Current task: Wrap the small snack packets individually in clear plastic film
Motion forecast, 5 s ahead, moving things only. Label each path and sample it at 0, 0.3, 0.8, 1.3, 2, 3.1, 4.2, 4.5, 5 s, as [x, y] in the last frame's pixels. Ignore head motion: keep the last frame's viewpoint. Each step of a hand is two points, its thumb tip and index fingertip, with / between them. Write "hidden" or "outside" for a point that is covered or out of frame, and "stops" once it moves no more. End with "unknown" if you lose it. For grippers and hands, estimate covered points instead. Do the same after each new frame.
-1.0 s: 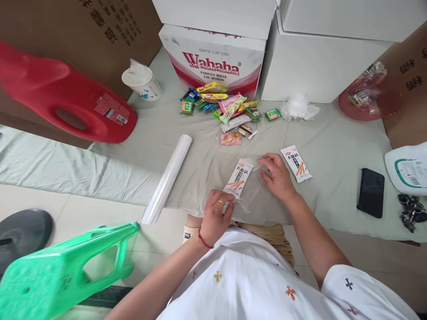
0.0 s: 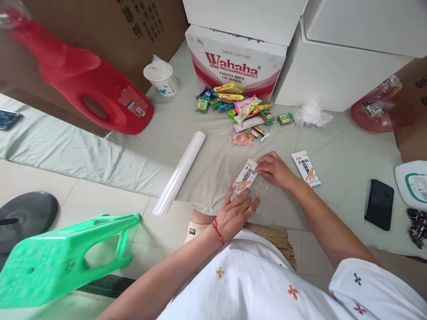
white snack packet with orange sticks: [245, 178] [247, 181] [250, 180] [248, 182] [246, 178] [248, 174] [250, 192] [253, 194] [252, 199]
clear plastic film sheet: [252, 187] [251, 191] [254, 189] [252, 190] [246, 182] [250, 176] [245, 198] [250, 200] [255, 205]
left hand: [247, 209]/[257, 207] [224, 221]/[234, 219] [238, 200]/[249, 189] [248, 226]/[246, 201] [220, 181]/[216, 173] [242, 179]/[242, 165] [255, 176]/[255, 176] [253, 177]/[253, 177] [250, 177]/[250, 179]
right hand: [257, 171]/[253, 172] [267, 172]/[261, 173] [270, 194]/[265, 191] [261, 175]/[258, 179] [268, 165]/[267, 165] [262, 168]/[262, 171] [256, 173]/[255, 170] [255, 174]/[251, 174] [258, 194]/[246, 181]

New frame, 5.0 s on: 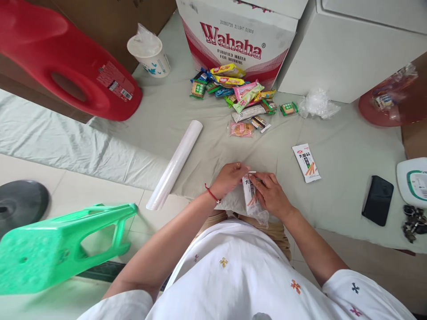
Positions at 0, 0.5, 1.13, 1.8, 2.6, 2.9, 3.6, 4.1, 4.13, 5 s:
white snack packet with orange sticks: [251, 194] [245, 182] [250, 189] [251, 190] [249, 186] [256, 190] [261, 186] [253, 182] [251, 181] [249, 187]
clear plastic film sheet: [254, 201] [244, 193] [247, 193] [251, 191] [249, 186] [256, 190] [261, 186] [253, 182] [251, 181] [249, 187]
left hand: [249, 172]/[249, 174] [242, 166]/[240, 163] [247, 176]/[252, 171] [252, 182]/[252, 173] [253, 176]/[242, 172] [253, 175]/[252, 172] [258, 192]/[260, 186] [259, 187]/[249, 179] [257, 185]/[247, 178] [240, 169]/[239, 167]
right hand: [257, 189]/[245, 176] [260, 217]/[259, 197] [247, 187]/[248, 185] [259, 181]/[263, 170] [272, 191]/[266, 177] [265, 202]/[253, 192] [265, 187]/[265, 176] [258, 183]/[254, 183] [259, 182]/[254, 181] [261, 192]/[262, 201]

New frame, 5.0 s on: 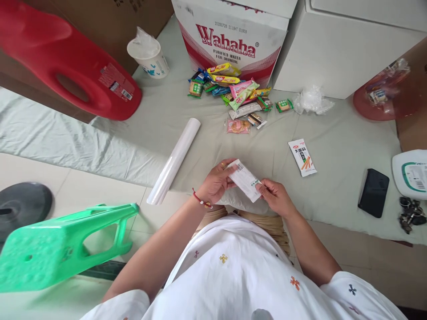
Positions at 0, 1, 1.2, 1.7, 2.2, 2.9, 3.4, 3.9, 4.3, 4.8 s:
white snack packet with orange sticks: [245, 180] [250, 172] [261, 178] [262, 175] [395, 107] [391, 91] stops
clear plastic film sheet: [245, 180] [250, 172] [261, 178] [262, 175] [395, 107] [391, 91] stops
roll of plastic film: [173, 161] [173, 161] [173, 161] [173, 161] [173, 161] [173, 161] [174, 154] [141, 132] [128, 117] [128, 117]
clear plastic film sheet: hidden hidden hidden hidden hidden hidden [308, 102] [331, 94] [261, 149] [231, 160]
small folded piece of plastic film: hidden hidden hidden hidden hidden hidden hidden hidden [276, 156] [279, 164]
bunch of crumpled plastic film: [312, 101] [312, 101] [312, 101] [312, 101] [312, 101] [312, 101] [307, 102] [318, 98] [299, 101] [299, 101]
left hand: [236, 163]/[235, 162] [244, 169]/[238, 170] [250, 174]/[249, 173] [256, 181]/[252, 179] [224, 179]/[220, 181] [177, 175]/[185, 175] [170, 174]/[162, 163] [141, 149]/[117, 131] [233, 167]/[236, 173] [219, 158]/[216, 159]
right hand: [257, 185]/[258, 194] [272, 179]/[260, 176] [260, 182]/[253, 180] [254, 189]/[253, 182] [410, 105]/[375, 122] [306, 148]/[304, 149] [306, 112]/[310, 105] [331, 96]/[336, 102] [277, 163]/[281, 162] [287, 166]/[289, 168]

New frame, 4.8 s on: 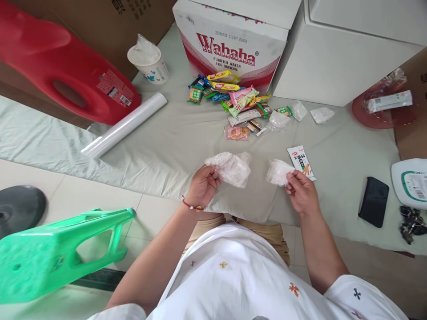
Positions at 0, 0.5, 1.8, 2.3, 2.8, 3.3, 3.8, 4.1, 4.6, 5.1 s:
clear plastic film sheet: [230, 168] [229, 188] [232, 171] [242, 172] [249, 177] [261, 184] [262, 189] [262, 196] [264, 191] [265, 202]
small folded piece of plastic film: [279, 172] hidden [277, 106] stops
left hand: [218, 166]/[215, 167] [220, 178]/[227, 172] [221, 168]/[215, 175] [241, 183]/[235, 188] [231, 179]/[227, 184] [243, 202]/[237, 205] [252, 185]/[247, 176] [251, 177]/[244, 189] [248, 181]/[246, 191] [254, 191]/[255, 196]
right hand: [287, 175]/[288, 176] [286, 141]/[276, 136] [241, 187]/[239, 189] [243, 190]/[241, 189] [272, 179]/[272, 179] [273, 169]/[270, 171] [274, 177]/[272, 178] [275, 178]/[272, 180] [289, 174]/[286, 176] [265, 185]/[265, 189]

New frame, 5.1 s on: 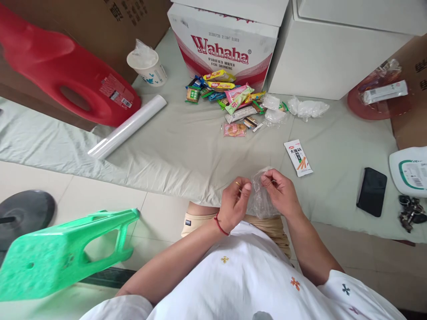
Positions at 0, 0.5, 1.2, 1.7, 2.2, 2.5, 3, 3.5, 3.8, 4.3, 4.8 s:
clear plastic film sheet: [262, 194] [257, 196] [248, 178] [253, 186] [279, 186] [272, 185] [267, 181] [260, 186] [246, 194] [254, 174] [259, 172]
left hand: [250, 182]/[252, 188] [246, 172]/[244, 183] [227, 160]/[230, 171] [234, 172]/[232, 187] [239, 189]/[231, 188] [279, 203]/[267, 200] [265, 181]/[266, 193] [232, 179]/[242, 186] [208, 176]/[213, 181] [212, 158]/[232, 164] [254, 179]/[251, 185]
right hand: [261, 177]/[262, 182] [264, 179]/[264, 185] [256, 196]/[257, 184] [283, 159]/[286, 160] [283, 149]/[286, 150] [271, 153]/[274, 153] [284, 189]/[285, 188] [296, 178]/[296, 185] [291, 181]/[293, 179] [274, 179]/[270, 180] [285, 176]/[283, 180]

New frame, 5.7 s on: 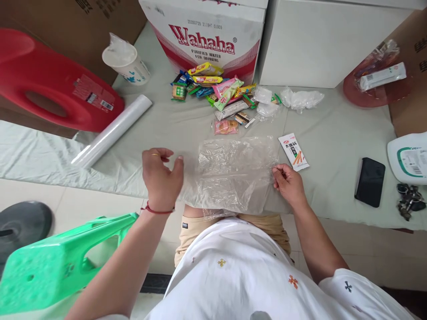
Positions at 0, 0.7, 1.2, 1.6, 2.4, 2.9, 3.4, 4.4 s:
white snack packet with orange sticks: [294, 152] [294, 152] [293, 149] [261, 170] [232, 179] stops
clear plastic film sheet: [235, 175] [242, 176] [238, 175] [238, 175] [243, 172] [241, 177] stops
left hand: [182, 159]/[175, 156] [220, 178]/[221, 162] [224, 181]/[220, 161] [224, 182]/[220, 161] [209, 153]/[207, 153] [201, 195]/[197, 198] [188, 191]/[193, 188] [207, 206]/[215, 195]
right hand: [272, 168]/[271, 172] [291, 208]/[285, 208] [293, 159]/[302, 155] [263, 180]/[274, 175] [234, 209]/[228, 210] [274, 196]/[270, 204] [266, 147]/[261, 150] [246, 183]/[246, 176]

